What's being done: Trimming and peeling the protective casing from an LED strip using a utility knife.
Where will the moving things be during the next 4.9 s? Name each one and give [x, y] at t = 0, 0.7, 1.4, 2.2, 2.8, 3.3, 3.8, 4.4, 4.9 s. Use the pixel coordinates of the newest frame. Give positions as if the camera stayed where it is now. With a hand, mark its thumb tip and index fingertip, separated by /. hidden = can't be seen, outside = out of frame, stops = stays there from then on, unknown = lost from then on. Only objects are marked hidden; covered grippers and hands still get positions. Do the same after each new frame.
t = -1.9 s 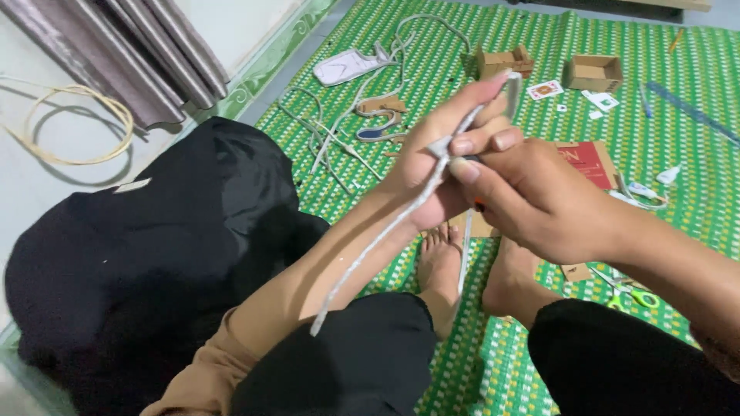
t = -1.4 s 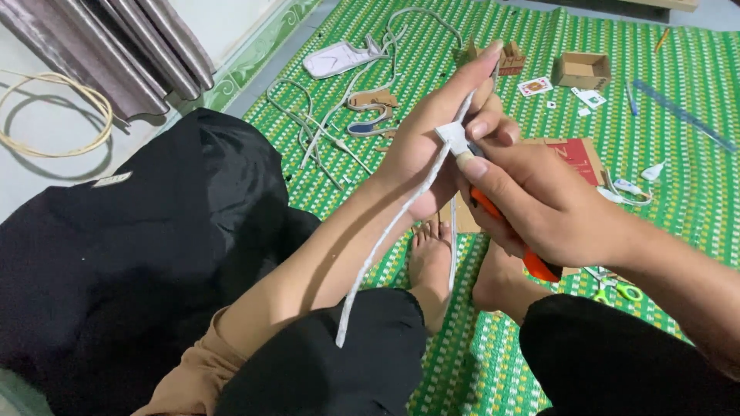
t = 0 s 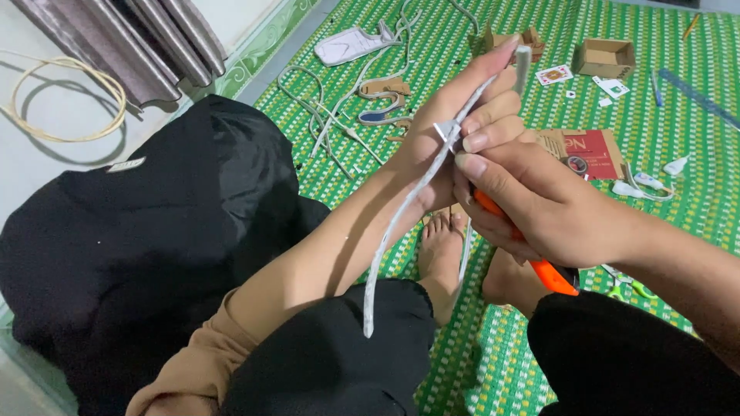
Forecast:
white LED strip: [491, 79] [513, 56] [555, 21] [553, 18] [548, 5] [595, 17] [606, 77] [563, 71] [508, 95]
orange and black utility knife: [504, 215] [524, 201] [540, 190] [538, 197] [552, 199] [590, 173] [630, 174] [593, 150] [517, 166]
left hand: [499, 51]/[468, 103] [501, 26]/[489, 94] [527, 39]/[554, 73] [512, 45]/[541, 79] [502, 25]/[522, 81] [530, 53]/[553, 89] [595, 72]/[650, 101] [558, 56]/[595, 60] [486, 113]/[503, 121]
right hand: [472, 167]/[479, 214] [503, 142]/[495, 190] [530, 121]/[510, 167] [515, 129]/[503, 192] [530, 166]/[515, 192] [547, 158]/[538, 157] [578, 137]/[583, 169] [550, 122]/[554, 145] [495, 147]/[495, 167]

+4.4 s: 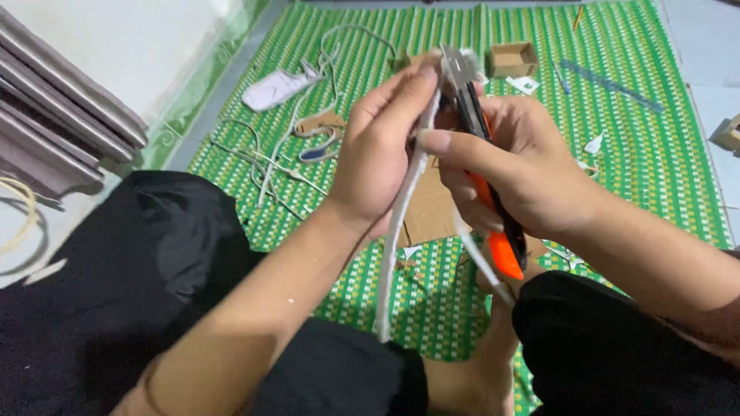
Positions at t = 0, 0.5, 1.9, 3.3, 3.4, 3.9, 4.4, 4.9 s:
white LED strip: [436, 92] [411, 106] [393, 134] [397, 139] stops
orange and black utility knife: [486, 164] [439, 174] [419, 209] [421, 210] [414, 213] [412, 200] [414, 210] [406, 202]
left hand: [427, 78]/[465, 72] [395, 129]/[412, 134] [378, 150]/[391, 158] [385, 152]/[393, 160] stops
right hand: [438, 146]/[450, 166] [413, 159]/[419, 178] [412, 208]/[415, 222] [408, 193]/[411, 219] [401, 195]/[419, 225] [403, 180]/[413, 210] [405, 194]/[420, 216] [392, 185]/[396, 223]

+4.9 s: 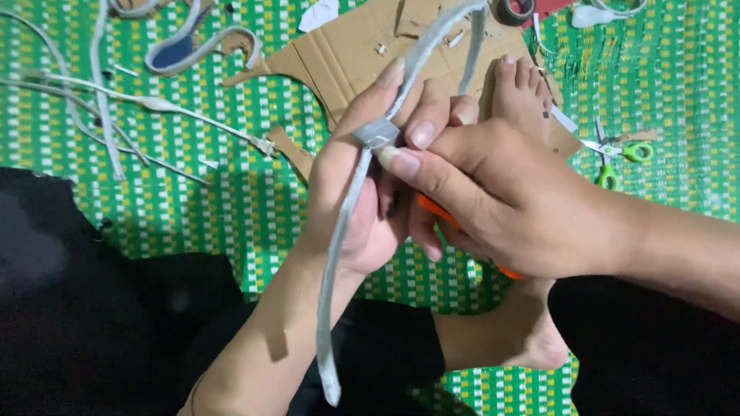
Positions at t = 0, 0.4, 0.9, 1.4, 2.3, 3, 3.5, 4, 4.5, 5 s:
white LED strip: [416, 60] [423, 63] [432, 82] [419, 74] [416, 72] [404, 70] [410, 60] [406, 63] [407, 64] [413, 67]
orange and black utility knife: [437, 201] [446, 206] [454, 213] [460, 198] [455, 199] [455, 194] [449, 209] [456, 196] [456, 197] [468, 202]
left hand: [384, 78]/[408, 139] [391, 78]/[404, 125] [403, 89]/[404, 142] [395, 85]/[412, 149] [397, 76]/[422, 108] [365, 65]/[401, 141] [394, 73]/[393, 143] [384, 63]/[406, 138] [387, 65]/[406, 140] [394, 64]/[405, 139]
right hand: [403, 165]/[420, 240] [412, 173]/[422, 225] [420, 187]/[433, 234] [433, 165]/[445, 220] [431, 169]/[445, 214] [429, 166]/[455, 214] [424, 183]/[462, 226] [434, 156]/[451, 209] [430, 165]/[445, 204] [429, 159]/[465, 221]

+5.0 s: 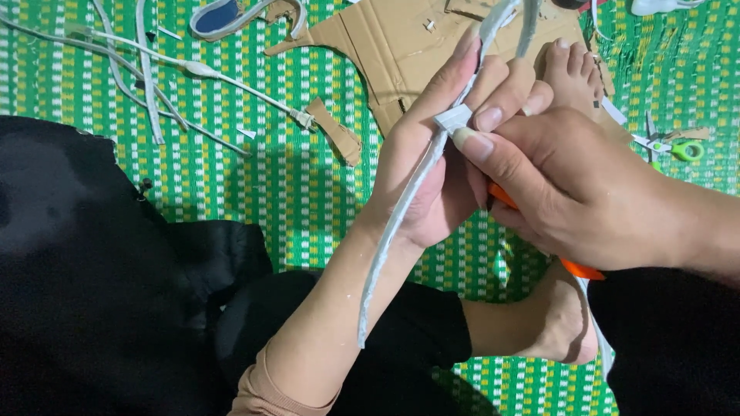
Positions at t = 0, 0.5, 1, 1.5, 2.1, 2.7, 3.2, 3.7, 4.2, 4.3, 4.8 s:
white LED strip: [482, 46] [480, 50] [487, 53] [469, 60] [464, 50] [464, 49] [470, 51] [467, 52] [475, 54] [475, 54] [481, 43]
orange and black utility knife: [511, 194] [500, 205] [505, 200] [495, 201] [491, 192] [484, 194] [485, 202] [490, 207] [512, 192] [512, 179] [507, 196]
left hand: [462, 42]/[463, 122] [468, 48]/[456, 118] [480, 50]/[470, 124] [465, 45]/[469, 112] [449, 46]/[453, 123] [446, 53]/[455, 117] [451, 61]/[441, 134] [447, 59]/[441, 131] [447, 41]/[469, 121] [430, 34]/[479, 110] [457, 57]/[502, 102]
right hand: [475, 148]/[505, 214] [465, 173]/[500, 224] [482, 161]/[500, 217] [474, 164]/[502, 218] [469, 155]/[477, 205] [458, 159]/[480, 204] [451, 162]/[480, 221] [452, 169]/[480, 228] [468, 182]/[496, 223] [467, 168]/[473, 201] [483, 152]/[476, 208]

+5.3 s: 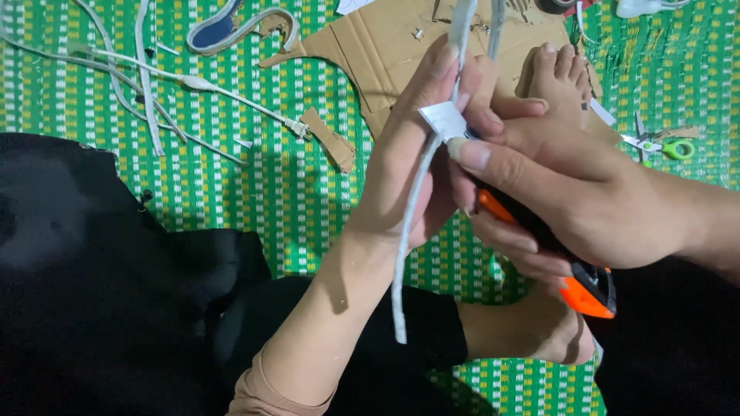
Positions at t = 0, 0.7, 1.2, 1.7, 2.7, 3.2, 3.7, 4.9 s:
white LED strip: [459, 46] [457, 49] [466, 48] [464, 49] [454, 50] [445, 54] [446, 54] [460, 54]
orange and black utility knife: [516, 213] [505, 217] [518, 187] [508, 194] [485, 198] [481, 190] [488, 201] [535, 141]
left hand: [431, 58]/[488, 114] [432, 55]/[462, 103] [442, 50]/[484, 101] [443, 50]/[472, 98] [430, 53]/[469, 93] [425, 47]/[450, 102] [423, 51]/[465, 94] [437, 70]/[494, 92]
right hand: [474, 151]/[474, 216] [464, 168]/[471, 236] [501, 150]/[480, 193] [480, 155]/[484, 214] [449, 176]/[476, 224] [455, 161]/[484, 215] [463, 174]/[470, 218] [471, 159]/[484, 164]

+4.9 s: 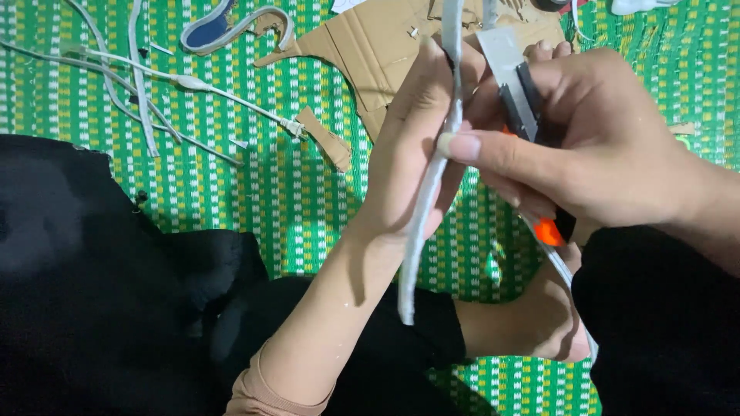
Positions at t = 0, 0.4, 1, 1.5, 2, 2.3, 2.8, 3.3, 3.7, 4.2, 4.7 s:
white LED strip: [453, 49] [456, 51] [478, 63] [471, 56] [457, 47] [428, 46] [446, 35] [442, 31] [450, 38] [433, 41] [427, 47]
orange and black utility knife: [530, 136] [533, 147] [537, 135] [537, 122] [485, 182] [472, 182] [490, 204] [486, 191] [499, 161] [484, 186] [468, 186]
left hand: [429, 65]/[487, 87] [429, 72]/[491, 54] [418, 60]/[454, 124] [426, 106]/[448, 146] [412, 111]/[472, 92] [409, 83]/[440, 137] [407, 99]/[417, 158] [412, 98]/[439, 150] [416, 102]/[487, 71] [403, 93]/[469, 103] [405, 88]/[431, 138]
right hand: [466, 155]/[479, 160] [468, 143]/[467, 150] [492, 89]/[481, 112] [534, 31]/[477, 78] [464, 144]/[480, 202] [450, 149]/[487, 193] [459, 185]/[439, 190] [461, 164]/[474, 217] [442, 164]/[467, 191] [461, 150]/[466, 212] [444, 156]/[478, 213]

